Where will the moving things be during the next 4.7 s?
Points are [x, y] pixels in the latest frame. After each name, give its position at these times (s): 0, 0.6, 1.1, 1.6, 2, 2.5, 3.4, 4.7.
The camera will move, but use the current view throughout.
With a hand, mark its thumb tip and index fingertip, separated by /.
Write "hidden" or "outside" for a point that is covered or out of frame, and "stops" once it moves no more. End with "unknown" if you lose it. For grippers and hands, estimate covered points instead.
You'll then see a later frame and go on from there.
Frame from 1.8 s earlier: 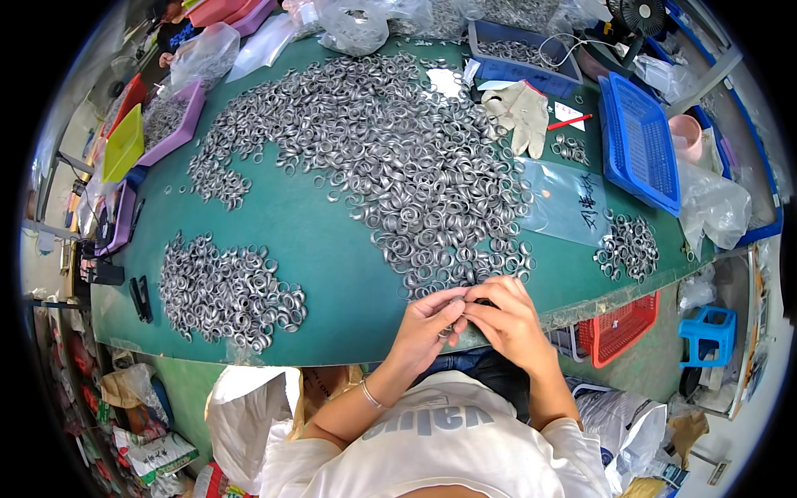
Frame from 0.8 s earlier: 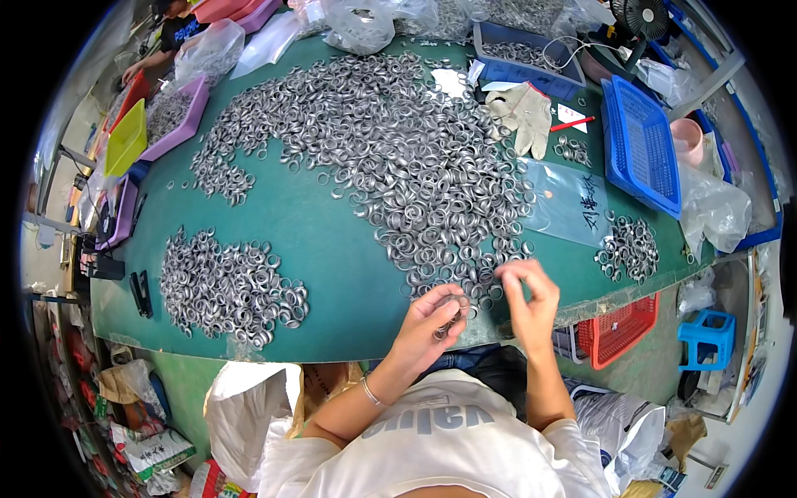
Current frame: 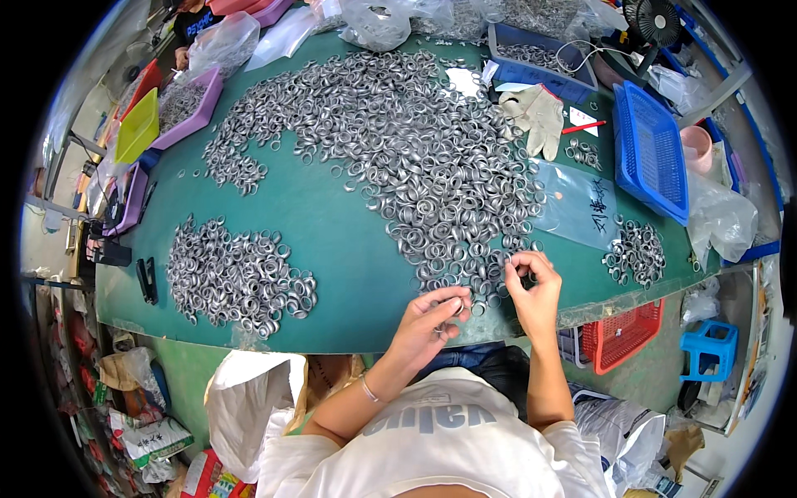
bunch of metal rings: [445, 319] [452, 322] [375, 302] [304, 286] hidden hidden hidden hidden
silver metal ring: [508, 260] [479, 298] hidden hidden hidden hidden hidden hidden
silver metal ring: hidden hidden hidden [509, 258] [506, 268] [456, 303] hidden hidden
left hand: [455, 302]/[464, 294] [465, 304]/[475, 291] [398, 293]/[400, 284] [326, 286]/[318, 273] [334, 287]/[318, 262] [456, 310]/[466, 293] [448, 306]/[461, 298] [453, 316]/[468, 291]
right hand: [507, 269]/[511, 264] [484, 308]/[486, 301] [508, 277]/[509, 265] [504, 266]/[505, 253] [513, 270]/[511, 263] [469, 315]/[468, 306] [500, 267]/[503, 258] [491, 275]/[491, 265]

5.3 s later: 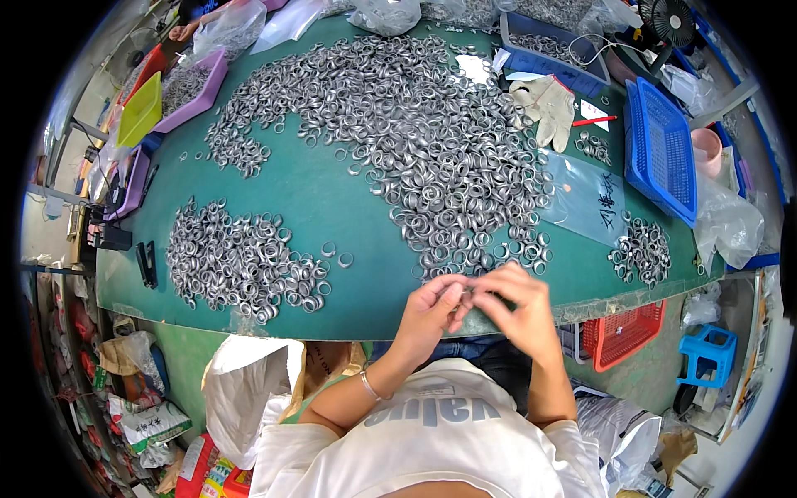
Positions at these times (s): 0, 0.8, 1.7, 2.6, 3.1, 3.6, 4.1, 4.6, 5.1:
silver metal ring: hidden hidden [490, 260] [465, 283] hidden hidden hidden hidden hidden
right hand: [479, 296]/[478, 288] [464, 306]/[464, 296] [496, 269]/[500, 264] [476, 300]/[476, 290] [515, 229]/[521, 228] [482, 298]/[483, 290] [509, 245]/[513, 237] [510, 254]/[511, 252] [499, 262]/[507, 260]

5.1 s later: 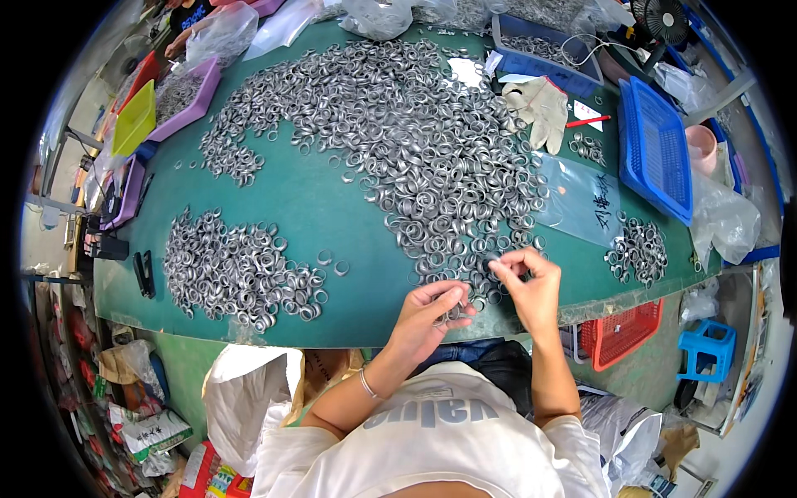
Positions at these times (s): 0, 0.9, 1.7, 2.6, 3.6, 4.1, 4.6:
silver metal ring: hidden hidden [524, 222] [486, 288] hidden hidden hidden
silver metal ring: hidden hidden hidden hidden [519, 249] [477, 295] hidden
left hand: [454, 292]/[467, 285] [460, 294]/[468, 283] [457, 295]/[461, 288] [463, 297]/[469, 284] stops
right hand: [494, 267]/[501, 264] [500, 258]/[509, 254] [528, 227]/[536, 225] [491, 294]/[493, 286] [527, 249]/[521, 249] [484, 305]/[487, 298] [523, 225]/[528, 222]

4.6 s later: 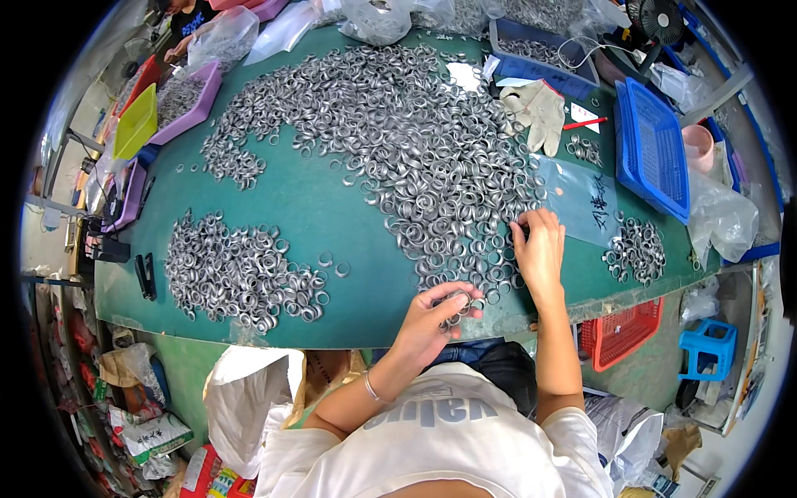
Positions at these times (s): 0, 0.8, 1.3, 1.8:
silver metal ring: hidden [490, 283] [477, 298] [476, 304]
right hand: [519, 226]/[525, 223] [493, 288]/[489, 286] [481, 315]/[482, 305] [478, 314]/[485, 291]

